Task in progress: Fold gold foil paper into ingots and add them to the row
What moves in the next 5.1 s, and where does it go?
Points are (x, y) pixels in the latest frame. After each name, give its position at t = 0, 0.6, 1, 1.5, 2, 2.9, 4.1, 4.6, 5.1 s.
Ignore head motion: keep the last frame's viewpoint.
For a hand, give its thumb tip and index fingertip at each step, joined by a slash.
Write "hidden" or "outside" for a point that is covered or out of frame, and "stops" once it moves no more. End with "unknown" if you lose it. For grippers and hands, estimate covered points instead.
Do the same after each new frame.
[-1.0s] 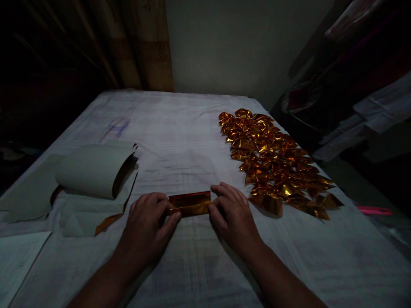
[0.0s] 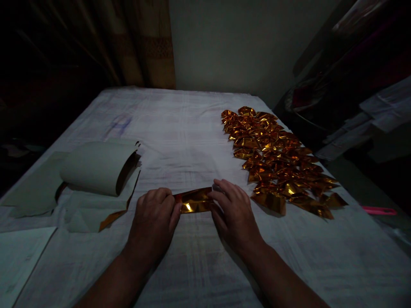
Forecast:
gold foil paper sheet: (194, 201) (191, 198) (192, 199) (192, 199) (191, 196) (192, 197) (191, 204) (192, 199) (190, 226)
left hand: (177, 203)/(175, 209) (190, 223)/(197, 208) (190, 227)/(197, 208) (177, 226)/(177, 204) (172, 224)/(176, 204) (189, 230)/(192, 207) (174, 204)/(173, 205) (180, 207)/(169, 177) (180, 203)/(167, 173)
right hand: (214, 204)/(207, 198) (197, 226)/(199, 199) (200, 222)/(198, 199) (199, 222)/(198, 199) (182, 231)/(182, 202) (199, 230)/(204, 205) (213, 205)/(208, 196) (213, 202)/(213, 191) (218, 209)/(207, 190)

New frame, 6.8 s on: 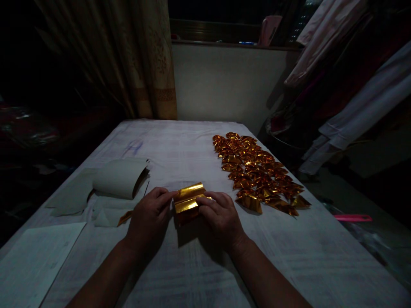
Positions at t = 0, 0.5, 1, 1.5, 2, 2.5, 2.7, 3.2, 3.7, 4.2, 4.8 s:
left hand: (169, 201)/(179, 193) (185, 228)/(185, 224) (175, 218)/(182, 224) (176, 216)/(170, 223) (174, 216)/(168, 223) (194, 233)/(203, 219) (201, 244)/(202, 216) (202, 254)/(200, 217) (200, 254)/(195, 216) (186, 260)/(186, 220) (180, 261)/(178, 223)
right hand: (201, 209)/(197, 212) (193, 219)/(192, 221) (205, 219)/(197, 216) (202, 210)/(202, 213) (203, 209)/(206, 214) (202, 208)/(206, 214) (201, 207)/(206, 214) (203, 208)/(206, 213) (199, 210)/(201, 201) (204, 209)/(204, 201) (195, 219)/(187, 203)

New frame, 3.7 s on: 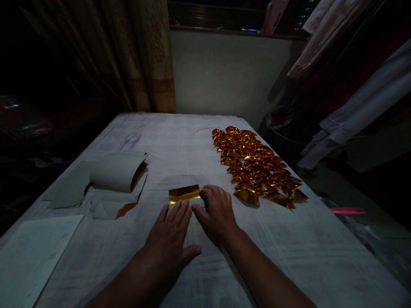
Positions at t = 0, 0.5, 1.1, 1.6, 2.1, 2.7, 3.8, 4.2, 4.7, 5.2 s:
left hand: (198, 246)/(194, 209) (184, 250)/(184, 213) (178, 252)/(176, 215) (179, 249)/(176, 218) (181, 226)/(179, 228) (178, 211)/(179, 212) (175, 203)/(170, 208) (174, 201)/(176, 196) (198, 230)/(198, 209) (181, 229)/(178, 209)
right hand: (198, 203)/(200, 195) (203, 202)/(202, 194) (194, 212)/(186, 197) (195, 214)/(195, 193) (204, 201)/(199, 201) (202, 210)/(199, 201) (201, 201)/(203, 205) (201, 203)/(204, 205) (201, 202)/(204, 206) (204, 201)/(203, 194)

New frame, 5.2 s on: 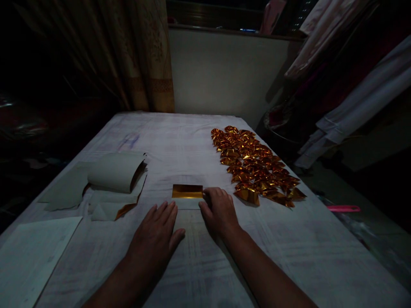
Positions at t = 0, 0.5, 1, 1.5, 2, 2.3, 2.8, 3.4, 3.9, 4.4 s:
gold foil paper sheet: (187, 197) (188, 196) (187, 197) (187, 196) (190, 196) (190, 195) (186, 197) (191, 205) (193, 206) (189, 205)
left hand: (182, 229)/(178, 210) (176, 226)/(177, 210) (173, 216)/(175, 212) (172, 207)/(172, 193) (174, 204)/(173, 194) (173, 205)/(174, 194) (171, 203)/(173, 199) (170, 199)/(165, 183) (190, 225)/(189, 201) (186, 218)/(185, 200)
right hand: (205, 201)/(203, 194) (184, 228)/(183, 205) (202, 220)/(200, 204) (200, 207)/(199, 195) (202, 206)/(201, 201) (203, 207)/(202, 203) (203, 204)/(202, 196) (210, 195)/(208, 185) (210, 194)/(208, 182) (200, 217)/(195, 206)

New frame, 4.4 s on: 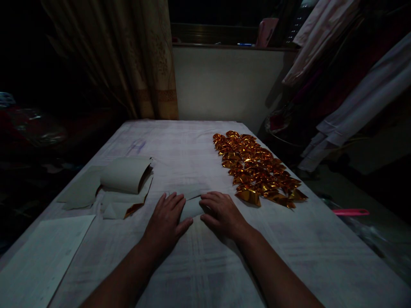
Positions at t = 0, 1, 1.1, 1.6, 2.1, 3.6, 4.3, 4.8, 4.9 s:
left hand: (190, 218)/(188, 201) (189, 217)/(190, 203) (189, 217)/(192, 205) (182, 214)/(186, 213) (183, 217)/(192, 204) (197, 231)/(199, 208) stops
right hand: (203, 216)/(198, 206) (205, 215)/(195, 200) (203, 211)/(195, 203) (201, 210)/(197, 211) (202, 204)/(201, 207) (203, 200)/(204, 202) (212, 202)/(207, 202) (204, 216)/(198, 210) (206, 214)/(202, 210)

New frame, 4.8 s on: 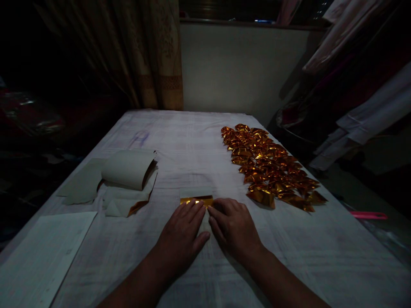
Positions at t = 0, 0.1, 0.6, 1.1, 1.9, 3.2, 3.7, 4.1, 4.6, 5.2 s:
left hand: (206, 232)/(207, 209) (206, 232)/(207, 209) (206, 231)/(208, 207) (188, 236)/(188, 210) (186, 231)/(189, 209) (189, 219)/(198, 211) (193, 212)/(197, 206) (194, 207)/(195, 208) (195, 208)/(194, 206) (196, 204)/(193, 207)
right hand: (213, 217)/(207, 210) (215, 215)/(211, 210) (204, 222)/(200, 201) (202, 225)/(202, 202) (213, 227)/(212, 202) (210, 211)/(201, 199) (207, 212)/(200, 204) (205, 211)/(199, 201) (205, 206)/(201, 208) (205, 204)/(204, 207)

